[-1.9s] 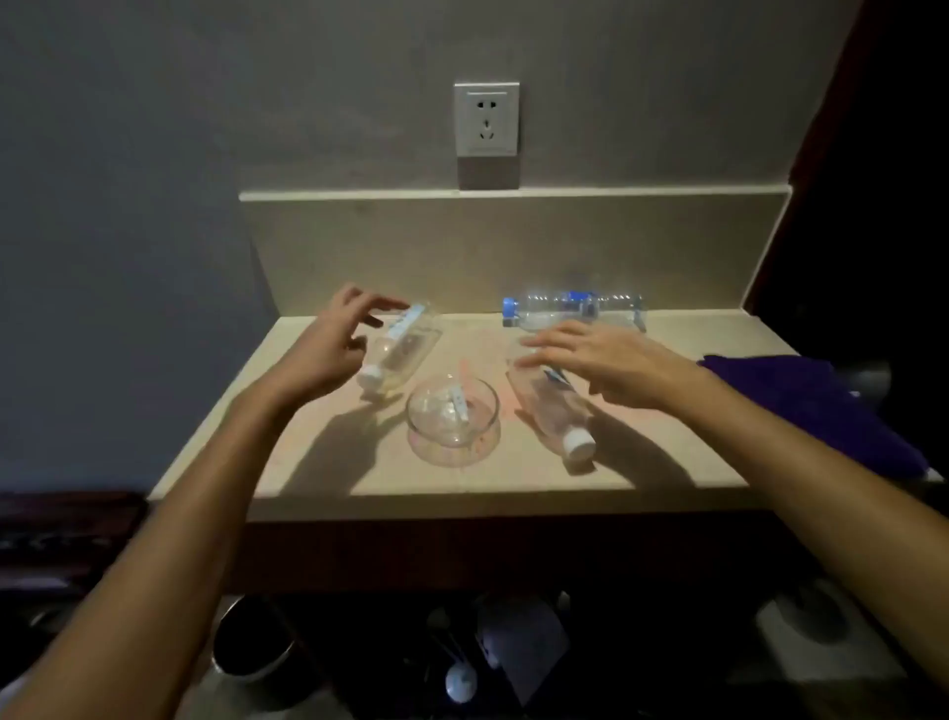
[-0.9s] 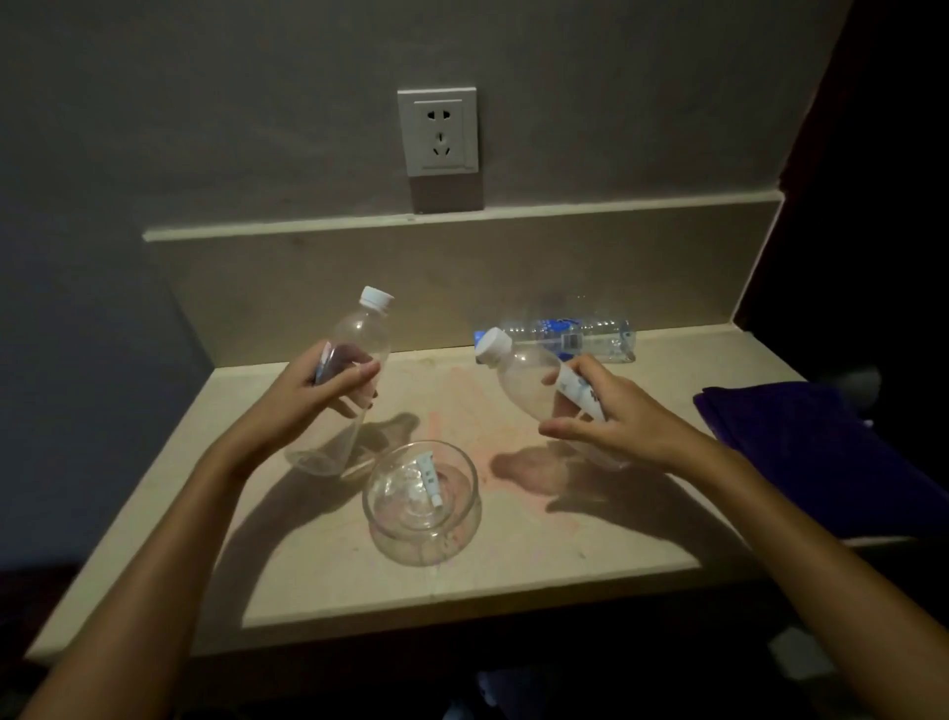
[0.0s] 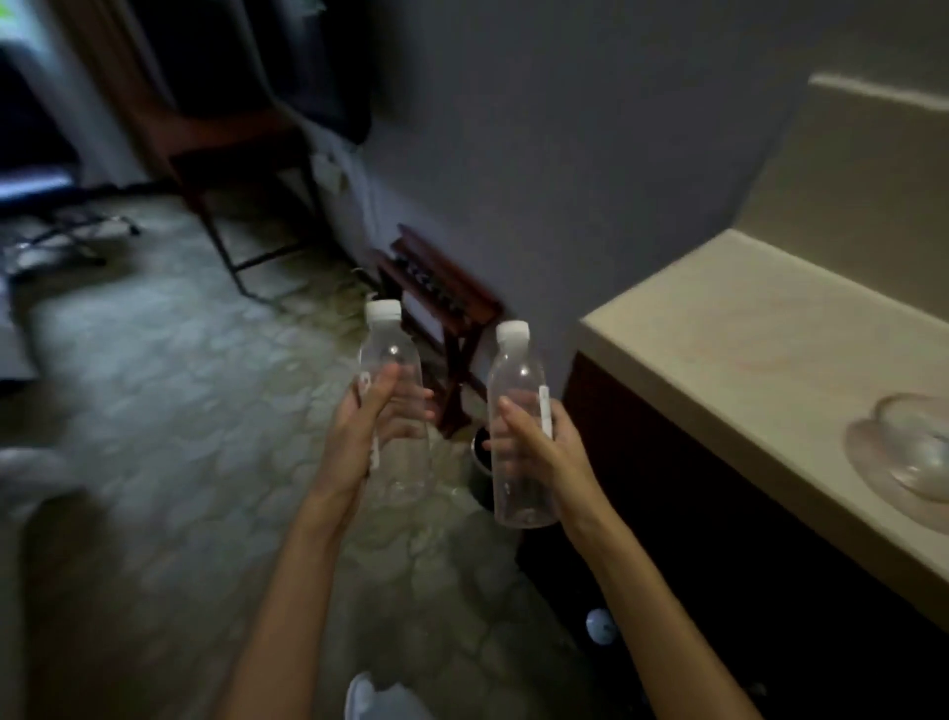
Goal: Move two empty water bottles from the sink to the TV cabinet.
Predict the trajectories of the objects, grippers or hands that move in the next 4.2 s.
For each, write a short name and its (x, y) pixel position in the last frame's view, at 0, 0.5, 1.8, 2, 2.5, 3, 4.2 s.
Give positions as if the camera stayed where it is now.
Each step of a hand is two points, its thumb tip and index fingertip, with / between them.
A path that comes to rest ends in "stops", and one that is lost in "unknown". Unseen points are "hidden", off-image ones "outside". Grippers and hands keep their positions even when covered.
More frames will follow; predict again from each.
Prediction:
clear bottle with white cap: (393, 408) (140, 448) (53, 178) (73, 161) (107, 102) (173, 94) (219, 112)
clear bottle with white cap: (520, 429) (259, 409) (122, 151) (133, 142) (156, 96) (192, 93) (231, 115)
left hand: (395, 365)/(410, 373) (127, 415)/(161, 430) (47, 156)/(55, 172) (72, 145)/(75, 154) (108, 89)/(111, 97) (174, 90)/(174, 89) (206, 121)/(209, 117)
right hand: (497, 407)/(506, 402) (239, 398)/(254, 401) (108, 138)/(125, 150) (123, 130)/(136, 140) (146, 82)/(161, 96) (182, 85)/(206, 96) (217, 121)/(244, 121)

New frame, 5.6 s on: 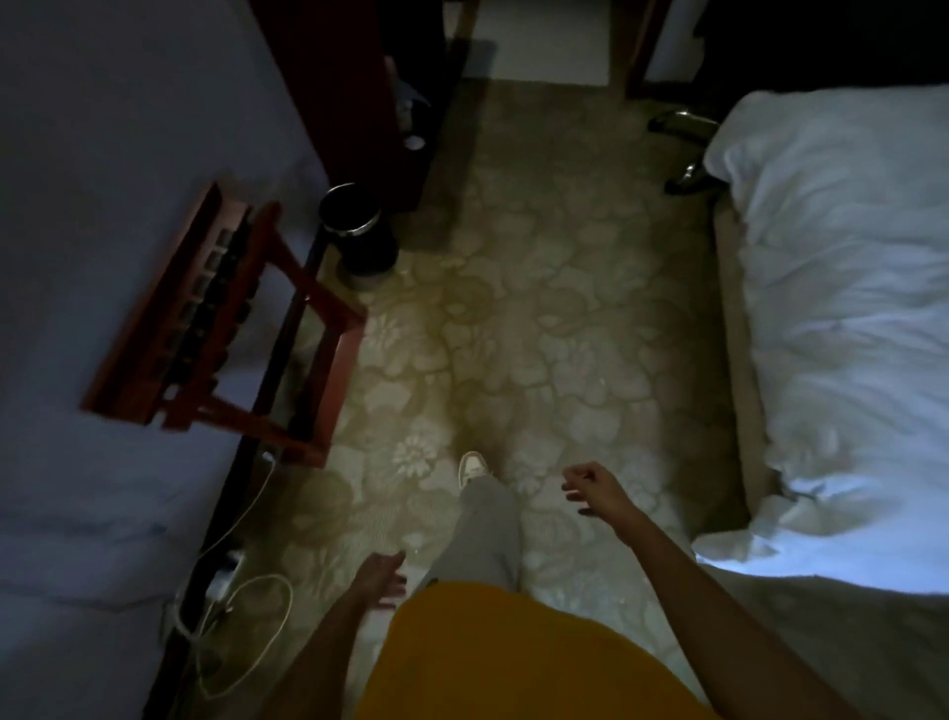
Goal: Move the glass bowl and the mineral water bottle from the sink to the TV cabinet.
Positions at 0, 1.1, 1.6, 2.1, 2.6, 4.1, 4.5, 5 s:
left hand: (406, 558)/(399, 574) (447, 145)/(448, 164) outside outside outside outside outside outside
right hand: (566, 475)/(569, 478) (576, 101)/(572, 113) (587, 43)/(581, 52) outside outside outside outside outside

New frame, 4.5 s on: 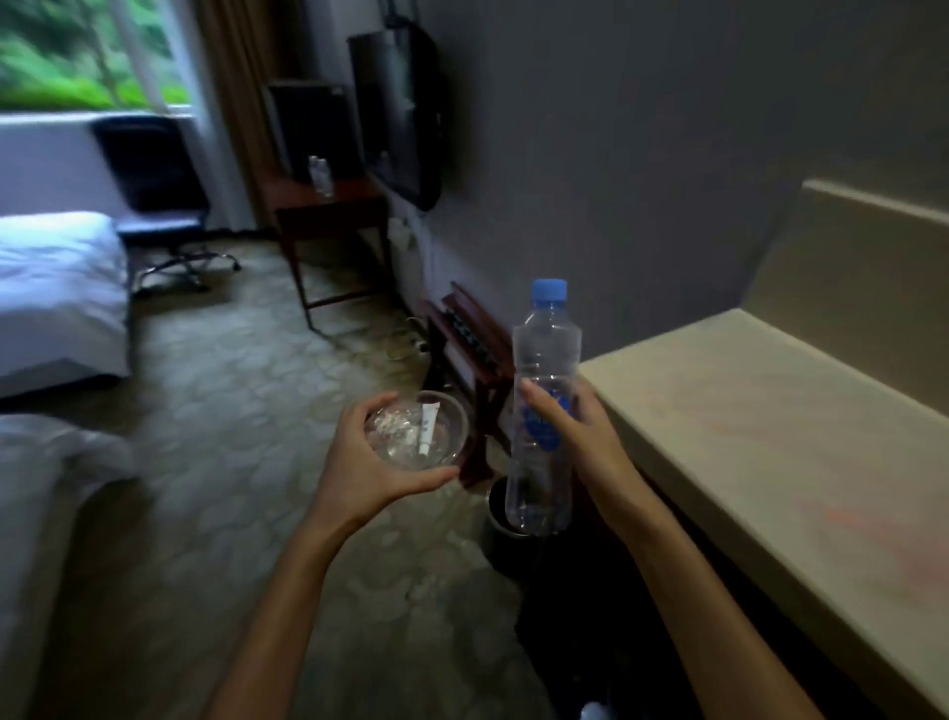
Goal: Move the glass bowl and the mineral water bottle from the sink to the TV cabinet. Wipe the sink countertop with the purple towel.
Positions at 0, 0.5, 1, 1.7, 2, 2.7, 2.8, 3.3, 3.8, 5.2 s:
glass bowl with small tube: (417, 432) (188, 394) (215, 291) (220, 200) (231, 189) (240, 163) (246, 162) (290, 176) (299, 187) (294, 180)
water bottle with blue cap and label: (543, 411) (307, 379) (294, 292) (276, 203) (277, 193) (274, 167) (279, 166) (312, 181) stops
left hand: (453, 478)/(401, 393) (219, 418)/(179, 372) (240, 304)/(204, 286) (236, 210)/(213, 199) (245, 197)/(224, 188) (247, 170)/(239, 164) (252, 169)/(247, 163) (288, 183)/(294, 176) (293, 193)/(307, 189) (257, 224)/(259, 229)
right hand: (524, 388)/(530, 389) (287, 369)/(304, 364) (283, 282)/(292, 288) (267, 195)/(277, 201) (269, 183)/(281, 193) (267, 162)/(280, 166) (271, 162)/(284, 164) (300, 180)/(313, 188) (300, 184)/(315, 186) (194, 240)/(193, 248)

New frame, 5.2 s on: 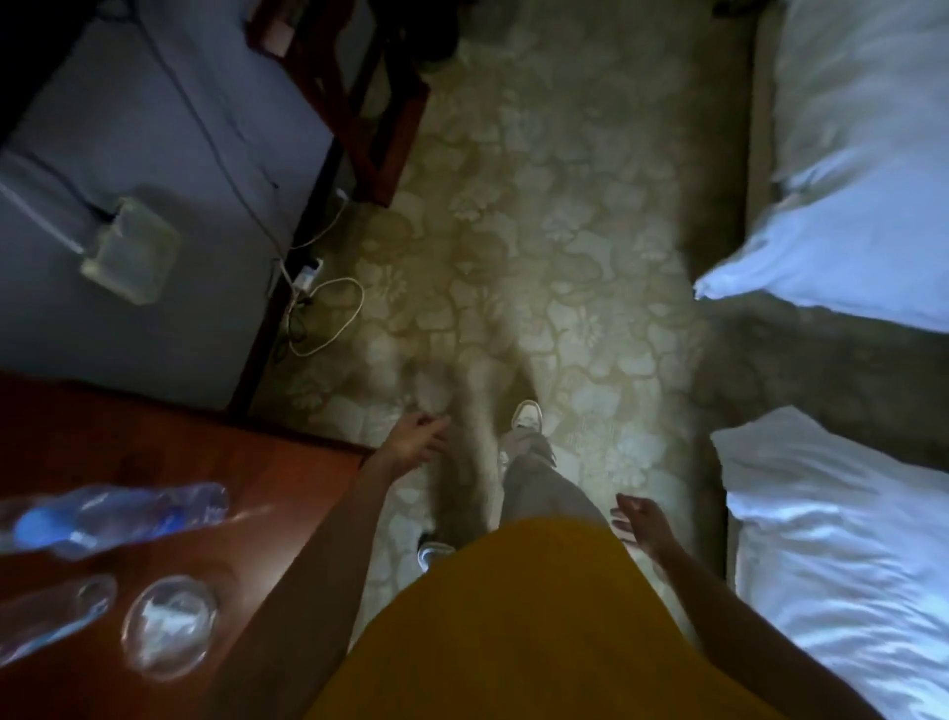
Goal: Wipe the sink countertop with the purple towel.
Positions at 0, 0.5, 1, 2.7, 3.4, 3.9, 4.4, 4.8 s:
left hand: (449, 422)/(446, 430) (455, 336)/(454, 352) (552, 89)/(548, 112) outside outside outside outside outside
right hand: (617, 500)/(616, 507) (639, 249)/(633, 263) (700, 185)/(694, 200) outside outside outside outside outside

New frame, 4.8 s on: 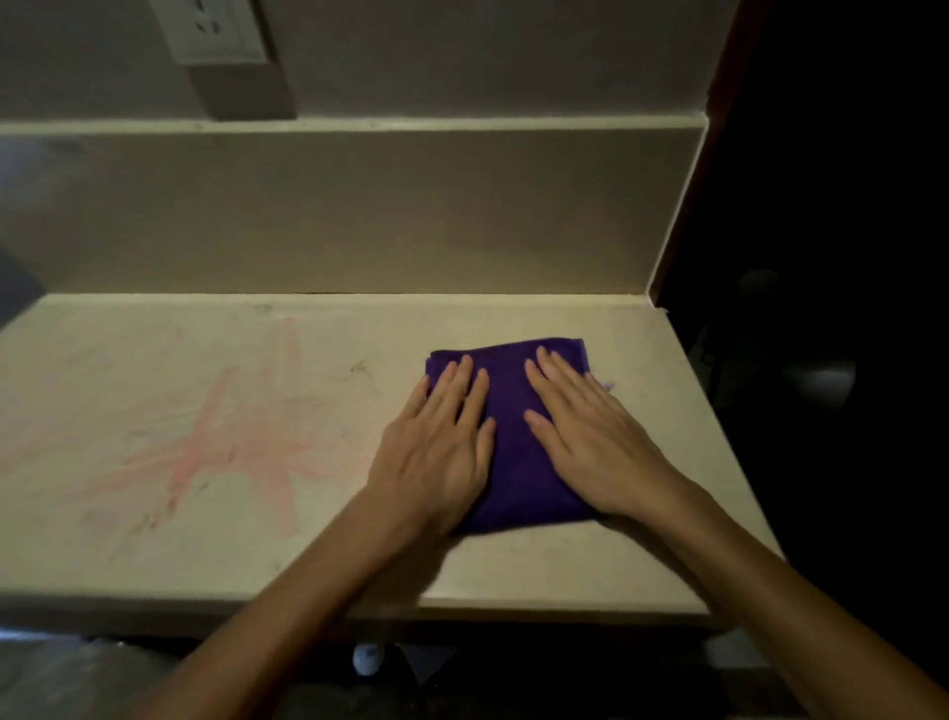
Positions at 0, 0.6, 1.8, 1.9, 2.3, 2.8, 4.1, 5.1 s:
folded purple towel: (512, 435) (460, 461) (442, 449) (425, 384) (377, 402) (327, 376) (195, 474) (91, 523)
left hand: (493, 417)/(484, 368) (456, 442)/(458, 384) (441, 438)/(443, 386) (415, 365)/(418, 330) (368, 388)/(373, 350) (328, 358)/(325, 323) (208, 458)/(225, 404) (97, 520)/(118, 450)
right hand: (532, 406)/(535, 355) (489, 447)/(515, 387) (461, 422)/(483, 363) (441, 364)/(462, 319) (391, 391)/(413, 342) (335, 356)/(364, 315) (213, 468)/(245, 399) (97, 520)/(141, 438)

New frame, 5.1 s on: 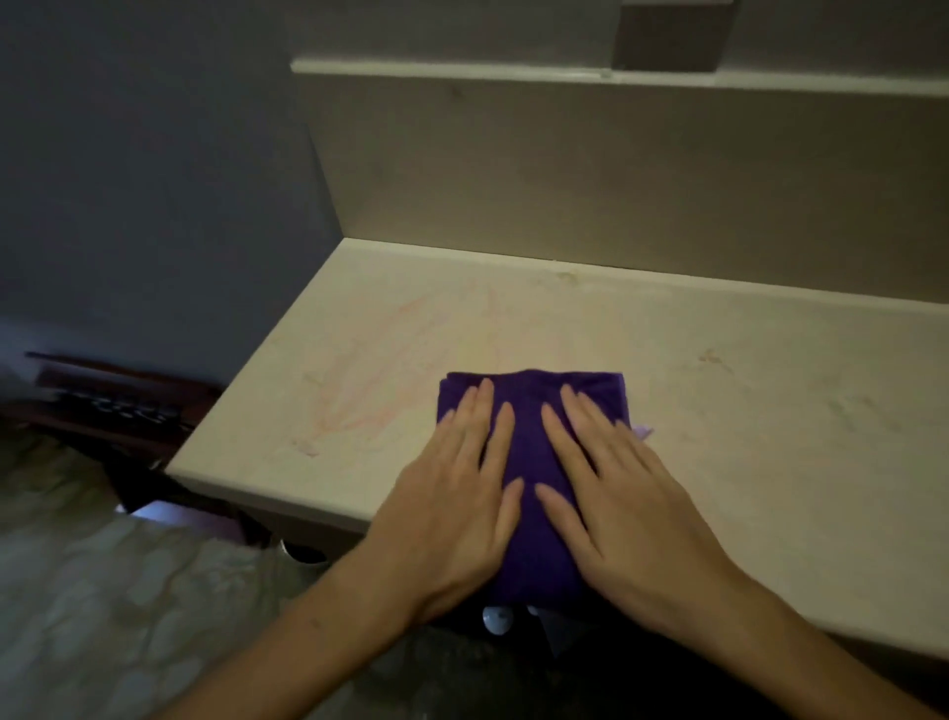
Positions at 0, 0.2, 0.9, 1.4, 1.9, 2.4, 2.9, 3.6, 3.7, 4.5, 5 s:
folded purple towel: (534, 487) (530, 407) (466, 447) (434, 302) (352, 415) (332, 365) (348, 318) (300, 445) (319, 401) (433, 475) (382, 308)
left hand: (517, 482)/(499, 410) (528, 386)/(508, 330) (446, 439)/(438, 376) (418, 291)/(413, 258) (342, 393)/(351, 334) (312, 350)/(325, 308) (335, 297)/(327, 260) (295, 431)/(316, 360) (306, 372)/(330, 312) (417, 477)/(411, 400) (369, 291)/(362, 257)
right hand: (542, 485)/(548, 406) (538, 387)/(540, 332) (463, 442)/(471, 372) (438, 292)/(457, 259) (359, 387)/(393, 337) (339, 352)/(368, 310) (348, 298)/(370, 267) (306, 423)/(346, 368) (329, 374)/(363, 330) (448, 481)/(459, 434) (380, 290)/(394, 257)

